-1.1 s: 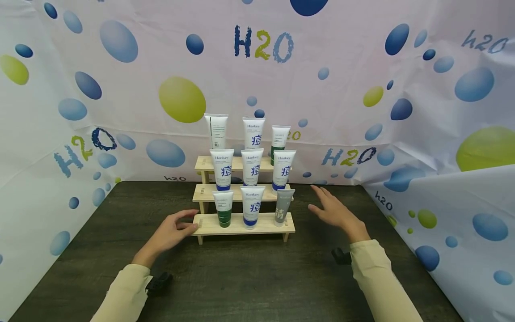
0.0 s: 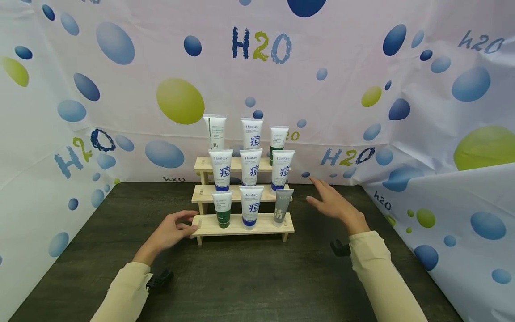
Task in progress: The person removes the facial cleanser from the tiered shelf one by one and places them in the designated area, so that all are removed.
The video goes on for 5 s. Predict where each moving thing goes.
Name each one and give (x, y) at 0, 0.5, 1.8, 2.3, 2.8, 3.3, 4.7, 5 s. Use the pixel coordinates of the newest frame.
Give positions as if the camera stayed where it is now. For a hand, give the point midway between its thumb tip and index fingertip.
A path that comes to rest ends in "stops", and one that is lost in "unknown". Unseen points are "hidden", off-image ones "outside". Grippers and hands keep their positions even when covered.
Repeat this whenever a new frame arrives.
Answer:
small white and green cleanser tube: (278, 144) (278, 144) (278, 144) (278, 144) (278, 144) (285, 140) (309, 152) (310, 157)
right hand: (309, 187) (308, 174) (293, 140) (284, 135) (280, 136) (286, 133) (312, 137) (312, 143)

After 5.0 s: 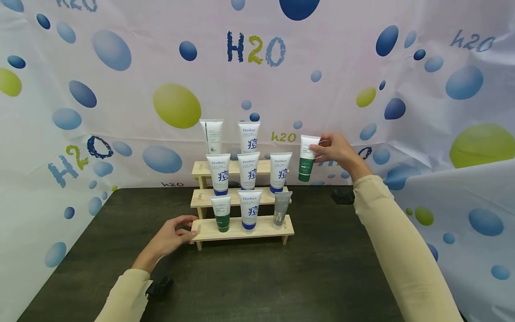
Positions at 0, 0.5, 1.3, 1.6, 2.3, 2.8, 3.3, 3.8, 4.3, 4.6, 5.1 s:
small white and green cleanser tube: (307, 158) (307, 167) (305, 180) (306, 184) (305, 194) (306, 200) (307, 209) (305, 212) (303, 213) (302, 215) (301, 218)
right hand: (309, 145) (308, 157) (307, 170) (306, 174) (306, 184) (306, 189) (308, 198) (306, 202) (305, 201) (303, 203) (301, 205)

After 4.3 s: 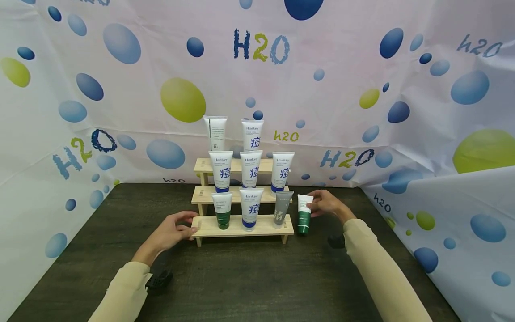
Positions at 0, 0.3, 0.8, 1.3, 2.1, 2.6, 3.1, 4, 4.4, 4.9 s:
right hand: (306, 202) (305, 203) (302, 206) (301, 208) (301, 209) (300, 209) (299, 209) (304, 203) (303, 185) (298, 167)

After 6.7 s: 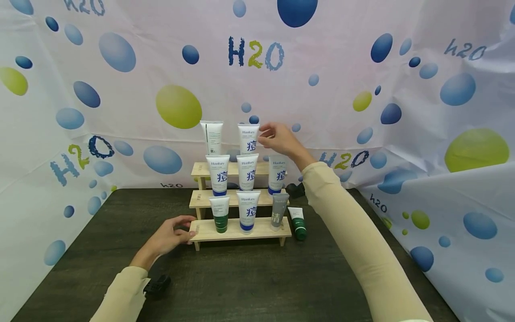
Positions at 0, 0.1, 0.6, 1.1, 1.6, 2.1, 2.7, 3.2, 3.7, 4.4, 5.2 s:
white and blue cleanser tube: (249, 146) (249, 146) (249, 146) (249, 146) (250, 144) (255, 135) (275, 128) (295, 129) (303, 139) (310, 161) (315, 179)
right hand: (258, 135) (256, 134) (251, 137) (252, 138) (254, 135) (259, 126) (282, 118) (302, 120) (309, 130) (314, 151) (318, 168)

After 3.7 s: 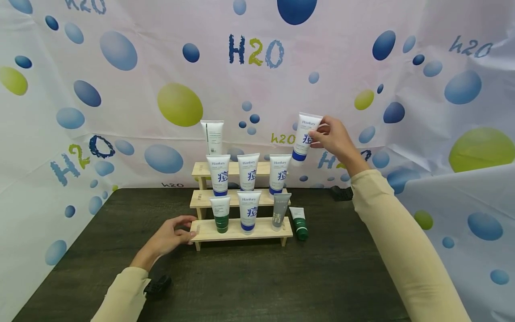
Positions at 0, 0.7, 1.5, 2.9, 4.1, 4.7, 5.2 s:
white and blue cleanser tube: (304, 139) (311, 161) (316, 179) (322, 201) (323, 213) (321, 214) (319, 217)
right hand: (310, 129) (316, 150) (319, 167) (325, 189) (325, 203) stops

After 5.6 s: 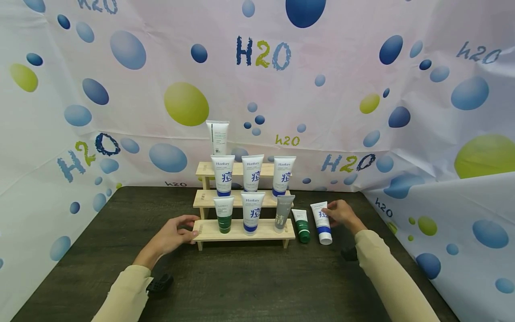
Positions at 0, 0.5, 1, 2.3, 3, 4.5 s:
right hand: (326, 210) (327, 211) (324, 212) (323, 213) (326, 205) (315, 160)

